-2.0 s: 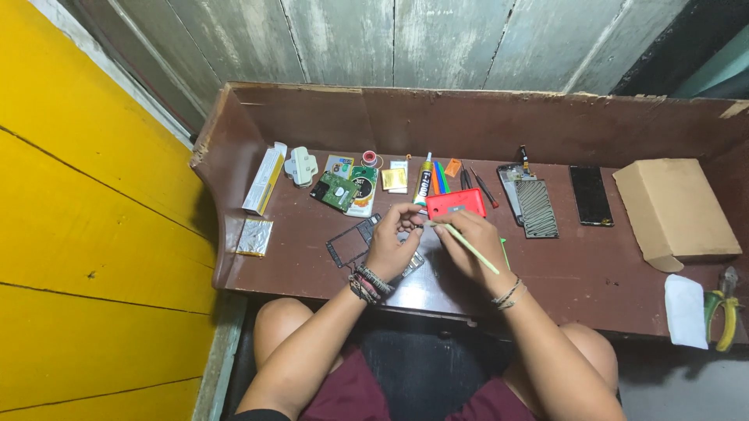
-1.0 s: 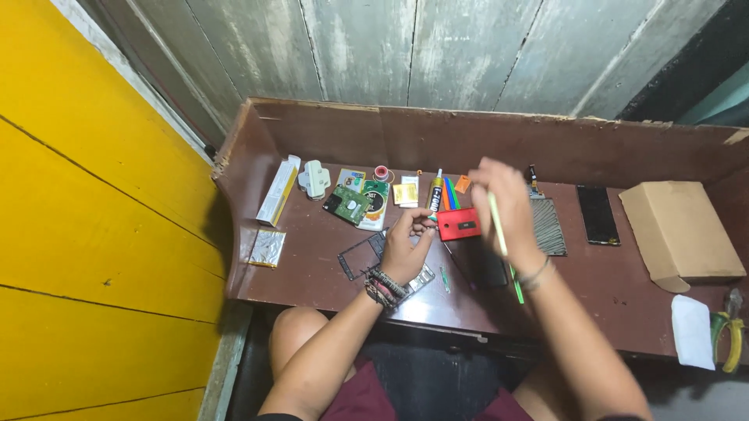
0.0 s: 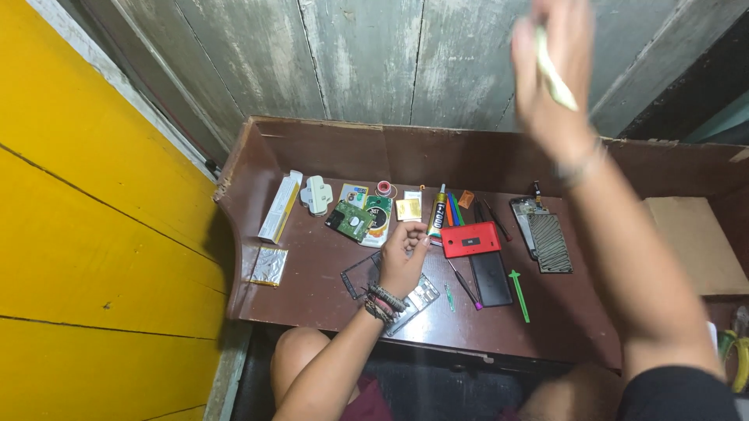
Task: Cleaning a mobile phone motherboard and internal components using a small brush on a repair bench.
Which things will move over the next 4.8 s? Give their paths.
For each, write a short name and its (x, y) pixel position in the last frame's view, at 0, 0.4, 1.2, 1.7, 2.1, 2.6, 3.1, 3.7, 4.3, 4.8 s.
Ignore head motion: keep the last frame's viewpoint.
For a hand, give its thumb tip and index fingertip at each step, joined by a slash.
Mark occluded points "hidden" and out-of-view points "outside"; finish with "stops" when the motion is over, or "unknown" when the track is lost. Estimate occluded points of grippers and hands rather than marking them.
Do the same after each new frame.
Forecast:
pale green small brush: (551, 72) (485, 275) (486, 276) (492, 278) (491, 281) (487, 283) (489, 290) (481, 297) (487, 292) (486, 303)
tiny phone circuit component: (426, 236) (438, 252) (438, 257) (438, 256) (437, 261) stops
left hand: (425, 237)/(425, 228) (437, 257)/(436, 241) (435, 263)/(436, 240) (435, 264)/(435, 239) (435, 266)/(436, 240) (434, 264)/(436, 245) (434, 260)/(438, 246) (435, 265)/(439, 252) stops
right hand: (529, 29)/outside (458, 259)/(451, 250) (459, 269)/(454, 262) (461, 271)/(457, 263) (456, 275)/(451, 265) (455, 275)/(453, 269) (460, 273)/(457, 265) (452, 276)/(446, 272) (459, 271)/(454, 269) (455, 276)/(449, 275)

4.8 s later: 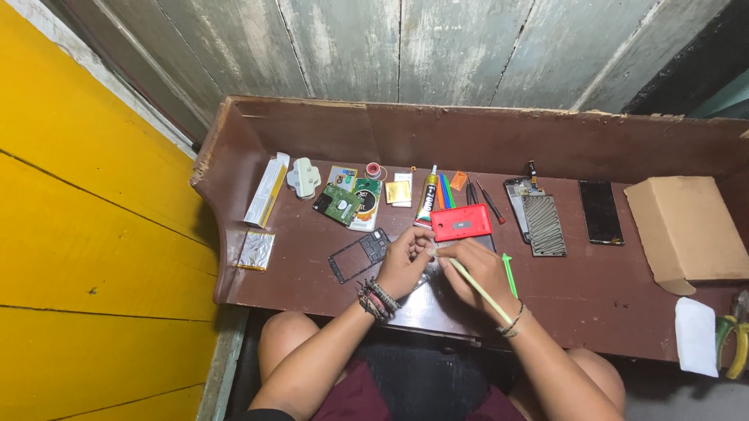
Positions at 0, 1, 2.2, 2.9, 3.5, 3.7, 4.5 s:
pale green small brush: (475, 285) (478, 280) (469, 272) (483, 253) (484, 256) (483, 255) (490, 251)
left hand: (429, 250)/(434, 236) (425, 244)/(430, 231) (424, 243)/(420, 218) (426, 248)/(424, 221) stops
right hand: (444, 259)/(438, 259) (447, 254)/(441, 253) (437, 255)/(434, 251) (443, 244)/(443, 238) (440, 246)/(440, 242) (439, 247)/(440, 243) (448, 242)/(448, 236)

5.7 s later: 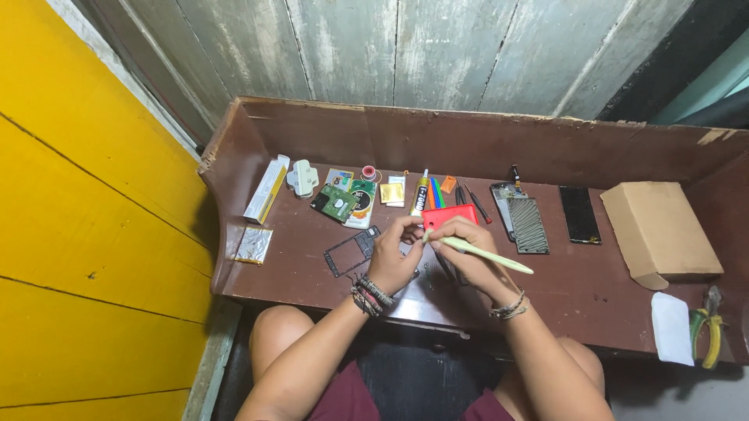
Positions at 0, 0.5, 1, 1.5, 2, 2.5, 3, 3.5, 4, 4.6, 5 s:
pale green small brush: (480, 253) (476, 245) (474, 239) (477, 241) (485, 242) (480, 243) (485, 239) (480, 242) (487, 239) stops
left hand: (421, 240)/(422, 220) (418, 239)/(421, 223) (427, 244)/(432, 234) (428, 244)/(433, 237) (423, 245)/(427, 230) stops
right hand: (435, 247)/(430, 240) (439, 242)/(435, 236) (431, 244)/(428, 246) (434, 245)/(433, 243) (440, 236)/(438, 236) (435, 244)/(438, 238) (443, 237)/(445, 231) (437, 245)/(438, 238) (440, 238)/(444, 233) (438, 232)/(441, 229) (435, 237)/(436, 236)

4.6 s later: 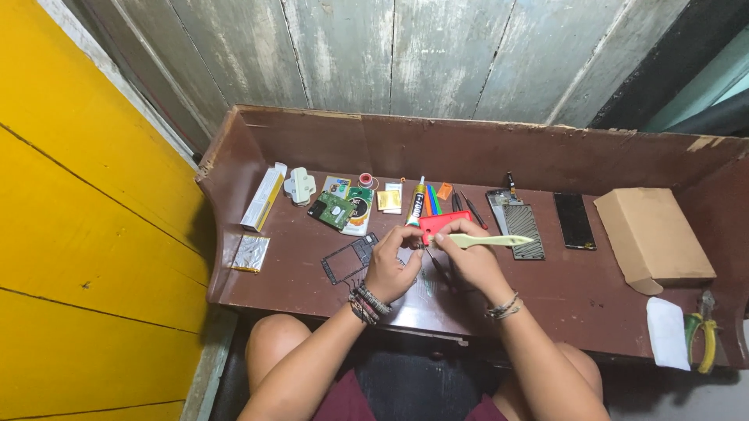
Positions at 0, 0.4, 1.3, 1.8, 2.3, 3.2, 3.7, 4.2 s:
right hand: (434, 237)/(437, 235) (431, 243)/(432, 242) (426, 250)/(425, 250) (437, 238)/(438, 237) (430, 247)/(432, 245) stops

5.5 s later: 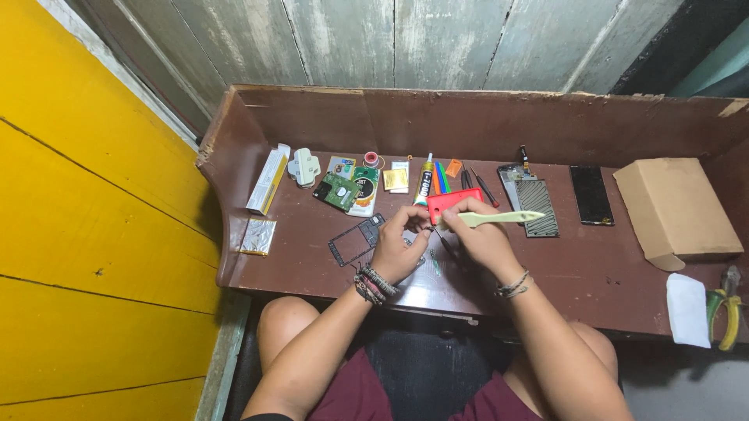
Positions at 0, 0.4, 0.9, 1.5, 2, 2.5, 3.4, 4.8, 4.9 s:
pale green small brush: (491, 218) (489, 221) (491, 225) (490, 219) (482, 221) (482, 221) (478, 227) (477, 239) (472, 235)
right hand: (442, 215)/(446, 220) (439, 215)/(448, 226) (439, 221)/(440, 219) (442, 218)/(443, 212) (434, 227)/(429, 229) (435, 227)/(431, 229) (440, 222)/(438, 221) stops

